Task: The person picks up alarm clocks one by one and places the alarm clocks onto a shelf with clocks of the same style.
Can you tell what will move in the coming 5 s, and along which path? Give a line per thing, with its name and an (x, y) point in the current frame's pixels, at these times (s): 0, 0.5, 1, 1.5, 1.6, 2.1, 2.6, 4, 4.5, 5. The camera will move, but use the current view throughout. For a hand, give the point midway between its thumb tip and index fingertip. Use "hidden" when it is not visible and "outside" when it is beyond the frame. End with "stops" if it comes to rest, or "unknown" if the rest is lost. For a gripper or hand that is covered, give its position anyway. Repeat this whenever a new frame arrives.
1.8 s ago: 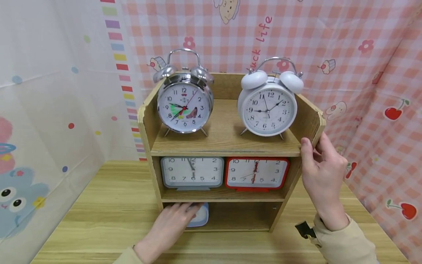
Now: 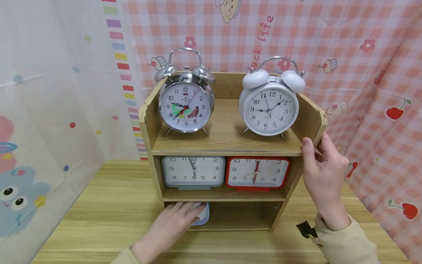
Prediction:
light blue square alarm clock with orange hands: hidden hidden hidden (349, 258) (349, 258) (349, 258) (349, 258) (349, 258) (345, 254) (342, 252)
left hand: (201, 209) (204, 220) (187, 214) (157, 184) (150, 175) (141, 147) (140, 127) (148, 113) stops
right hand: (301, 135) (301, 136) (304, 135) (321, 145) (322, 150) (320, 175) (318, 200) (325, 242) (326, 241) unknown

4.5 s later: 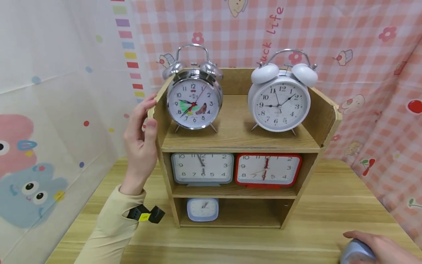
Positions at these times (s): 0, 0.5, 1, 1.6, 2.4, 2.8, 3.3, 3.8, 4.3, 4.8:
light blue square alarm clock with orange hands: (360, 255) (358, 253) (355, 250) (304, 232) (263, 225) (262, 220) (259, 217) (258, 216) (257, 213) (256, 212)

